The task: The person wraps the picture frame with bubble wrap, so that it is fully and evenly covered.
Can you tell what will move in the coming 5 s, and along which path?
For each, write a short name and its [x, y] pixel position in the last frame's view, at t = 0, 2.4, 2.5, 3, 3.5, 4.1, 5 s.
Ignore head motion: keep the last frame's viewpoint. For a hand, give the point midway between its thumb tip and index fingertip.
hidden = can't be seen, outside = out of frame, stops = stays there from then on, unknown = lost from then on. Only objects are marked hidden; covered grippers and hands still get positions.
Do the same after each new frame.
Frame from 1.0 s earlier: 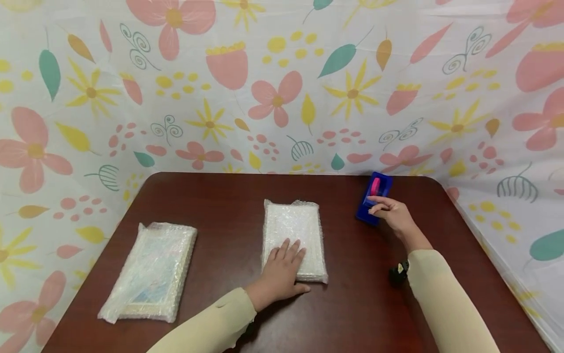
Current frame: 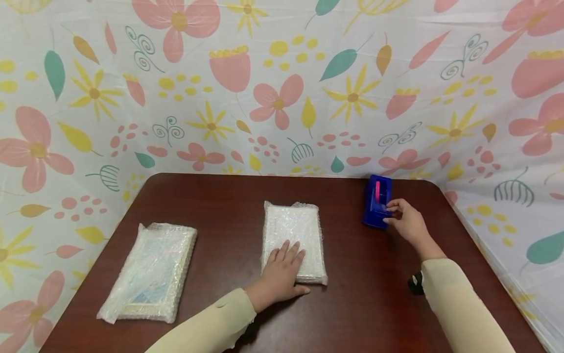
pink tape roll: [377, 191] hidden [382, 193] [383, 204] [382, 207] [386, 189] [383, 194]

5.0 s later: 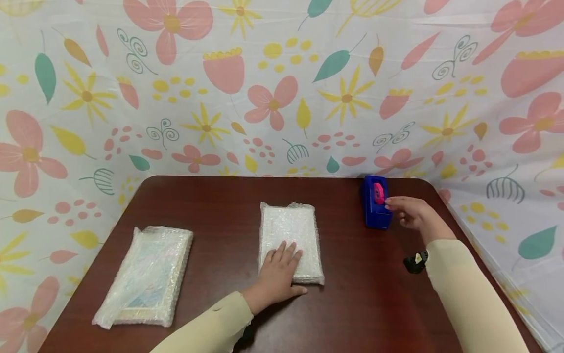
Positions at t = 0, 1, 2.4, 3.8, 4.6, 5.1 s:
pink tape roll: [378, 193] [375, 230] hidden hidden [383, 194] [382, 194]
right hand: [395, 201] [391, 214] unknown

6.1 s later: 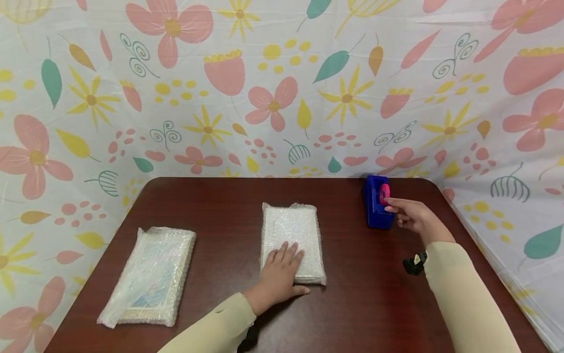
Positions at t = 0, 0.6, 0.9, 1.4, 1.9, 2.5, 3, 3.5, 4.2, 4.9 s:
strip of clear tape: hidden hidden hidden hidden hidden hidden hidden [387, 214] [379, 227] [369, 225]
right hand: [396, 199] [393, 210] [395, 209] [392, 211] [391, 211] [395, 212] [396, 219] [393, 221] [387, 230] [374, 231]

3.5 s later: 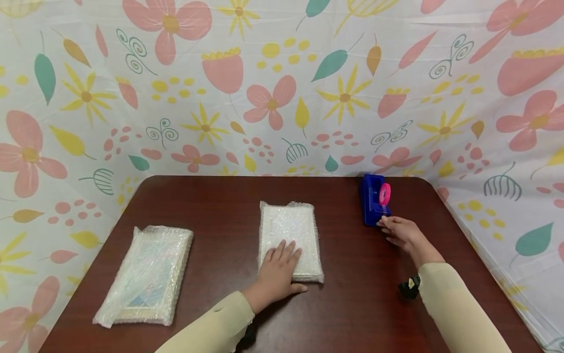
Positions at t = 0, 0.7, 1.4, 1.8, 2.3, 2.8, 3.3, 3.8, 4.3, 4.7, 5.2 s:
strip of clear tape: [383, 213] [375, 225] [366, 223] [344, 224] [327, 222] [323, 217] [315, 220] [303, 220] [293, 220] [295, 221] [294, 227]
right hand: [389, 219] [383, 228] [371, 229] [353, 223] [337, 219] [332, 216] [324, 219] [312, 220] [302, 220] [303, 219] [303, 226]

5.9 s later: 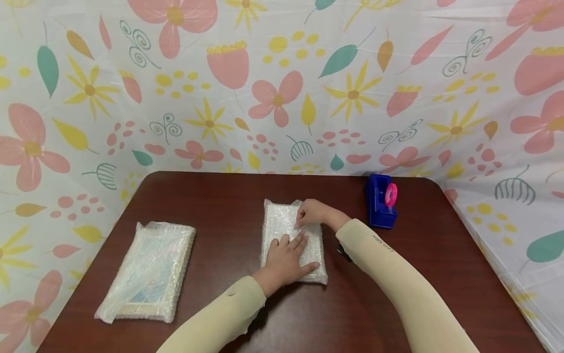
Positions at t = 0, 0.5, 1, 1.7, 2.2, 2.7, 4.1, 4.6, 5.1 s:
left hand: [322, 250] [321, 250] [321, 251] [321, 251] [321, 251] [321, 251] [316, 256] [302, 258] [265, 249]
right hand: [306, 228] [306, 228] [308, 226] [310, 222] [311, 218] [311, 218] [336, 225] [339, 238] [355, 245]

